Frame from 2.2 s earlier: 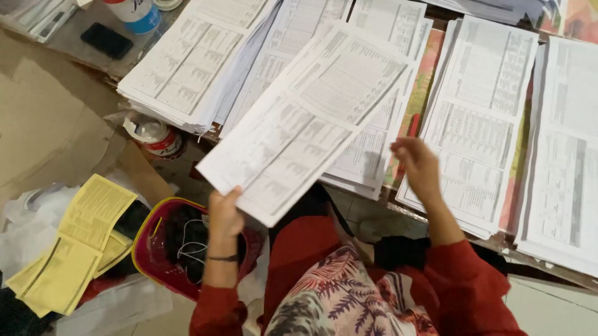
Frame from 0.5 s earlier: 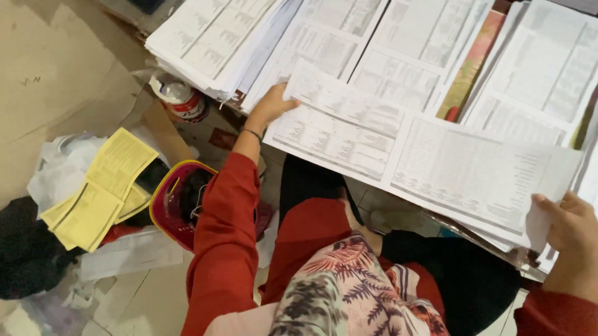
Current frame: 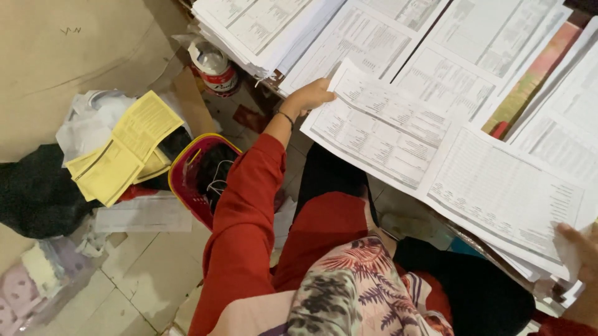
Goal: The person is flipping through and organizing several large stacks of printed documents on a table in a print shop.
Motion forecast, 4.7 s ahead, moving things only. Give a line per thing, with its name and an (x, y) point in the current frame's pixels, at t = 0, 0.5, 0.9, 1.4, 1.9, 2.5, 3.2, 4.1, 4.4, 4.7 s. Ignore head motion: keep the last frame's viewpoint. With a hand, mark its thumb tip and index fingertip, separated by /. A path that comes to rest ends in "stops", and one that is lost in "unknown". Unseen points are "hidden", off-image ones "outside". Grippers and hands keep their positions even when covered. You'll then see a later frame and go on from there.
set of printed sheets: (444, 163) (440, 62) outside outside outside stops
set of printed sheets: hidden hidden hidden hidden outside outside outside outside (489, 95) (497, 80)
left hand: (335, 92)/(335, 81) (287, 73)/(295, 63) (230, 36)/(232, 27) (235, 40)/(237, 24) (343, 80)/(358, 59) (544, 296)/(592, 285) (471, 223)/(497, 198) (371, 156)/(381, 144) (381, 144)/(385, 144) (347, 137)/(350, 103)

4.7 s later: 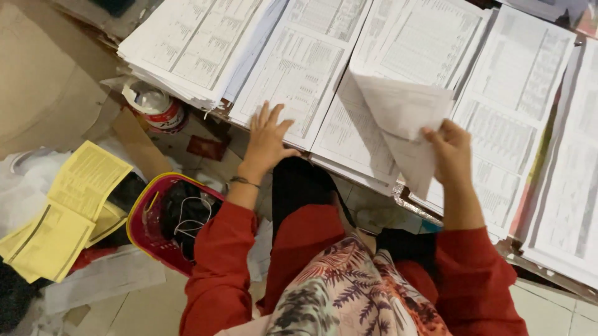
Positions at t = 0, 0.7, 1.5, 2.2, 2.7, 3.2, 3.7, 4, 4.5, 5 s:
set of printed sheets: (416, 79) (506, 38) (359, 93) (364, 141) (429, 112) (410, 115) (384, 147) (387, 150) (218, 30) (199, 23)
left hand: (300, 154)/(295, 121) (341, 172)/(348, 167) (282, 168)/(291, 156) (221, 154)/(227, 142) (246, 80)/(213, 100) (283, 81)/(280, 70) (279, 111)/(273, 105) (274, 117)/(284, 108) (176, 71)/(175, 59) (168, 70)/(161, 62)
right hand: (423, 129)/(422, 123) (528, 58)/(523, 46) (294, 173)/(274, 152) (562, 140)/(509, 139) (583, 189)/(597, 167) (521, 183)/(530, 172) (491, 186)/(494, 189) (501, 186)/(487, 165) (506, 182)/(493, 177) (493, 193)/(490, 189)

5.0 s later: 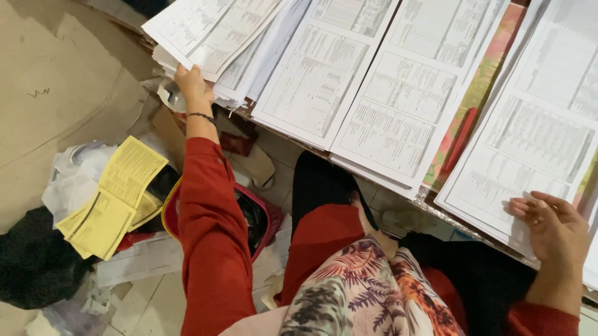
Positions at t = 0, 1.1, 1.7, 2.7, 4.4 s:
set of printed sheets: (224, 23) hidden hidden (241, 6) (241, 6)
set of printed sheets: hidden outside outside (550, 121) outside
left hand: (195, 70)/(190, 63) (500, 174)/(532, 159) (562, 252)/(572, 254) (446, 193)/(457, 172) (363, 160)/(382, 160)
right hand: (535, 201)/(531, 196) outside outside (523, 200)/(523, 191) outside

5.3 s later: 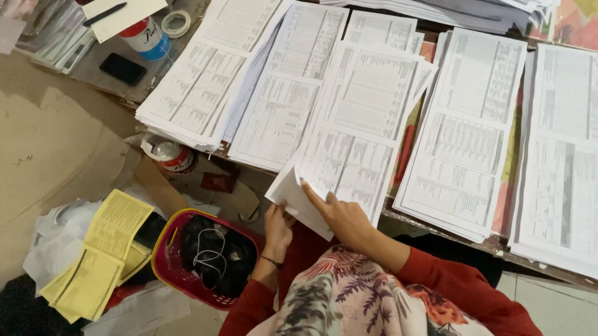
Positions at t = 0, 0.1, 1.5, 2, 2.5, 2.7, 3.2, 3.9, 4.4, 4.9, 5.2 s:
set of printed sheets: (360, 135) (360, 136) (398, 132) (392, 136) (383, 172) (384, 173) (313, 82) (200, 79) stops
left hand: (285, 199)/(285, 197) (287, 204)/(288, 199) (243, 143)/(233, 148) (269, 128)/(273, 121) (278, 144)/(274, 140) (278, 150)/(282, 144) (208, 141)/(211, 136) (180, 130)/(177, 122) (257, 123)/(260, 106) (508, 242)/(535, 211) (502, 230)/(506, 229)
right hand: (329, 214)/(305, 184) (332, 203)/(309, 172) (548, 172)/(552, 174) (511, 179)/(517, 169) (490, 187)/(501, 194) (488, 189)/(489, 185) (509, 186)/(497, 178) (476, 200)/(473, 196) outside outside (586, 235)/(581, 227)

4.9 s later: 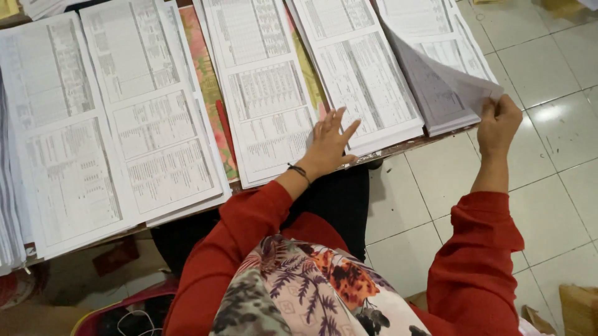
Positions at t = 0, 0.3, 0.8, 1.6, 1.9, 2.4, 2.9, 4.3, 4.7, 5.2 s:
set of printed sheets: (435, 47) (404, 42) (353, 55) (261, 53) (192, 70) (176, 96) (225, 32) (136, 158) (180, 186) (202, 153)
left hand: (355, 159)/(357, 121) (350, 149)/(352, 146) (278, 176)/(266, 153) (197, 206)/(169, 183) (169, 214)/(175, 208) (138, 234)/(110, 218) (129, 206)/(133, 195) (126, 263)/(125, 260) (56, 298)/(63, 279) (22, 232)/(10, 260)
right hand: (488, 101)/(487, 114) (392, 121)/(385, 118) (397, 92)/(399, 67) (296, 71)/(276, 41) (182, 154)/(180, 154) (213, 130)/(212, 122) (260, 36)/(261, 40) (197, 176)/(178, 161) (281, 74)/(277, 80) (330, 91)/(334, 79)

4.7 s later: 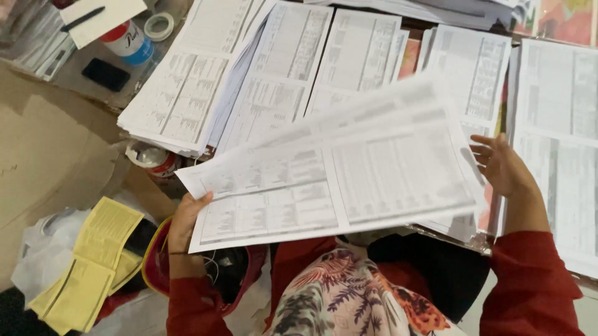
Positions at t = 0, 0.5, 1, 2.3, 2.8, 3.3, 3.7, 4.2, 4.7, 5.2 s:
set of printed sheets: (336, 173) (380, 160) (378, 160) (372, 175) (373, 156) (303, 82) (190, 75) (206, 61) hidden hidden
left hand: (214, 195)/(218, 185) (233, 139)/(216, 152) (275, 144)/(265, 132) (265, 149)/(267, 138) (257, 140)/(262, 133) (195, 146)/(193, 135) (155, 131)/(153, 124) (156, 137)/(153, 128) (419, 157)/(433, 152) (502, 228)/(508, 224)
right hand: (496, 138)/(471, 138) (548, 180)/(557, 171) (497, 200)/(496, 184) (481, 194)/(483, 194) unknown

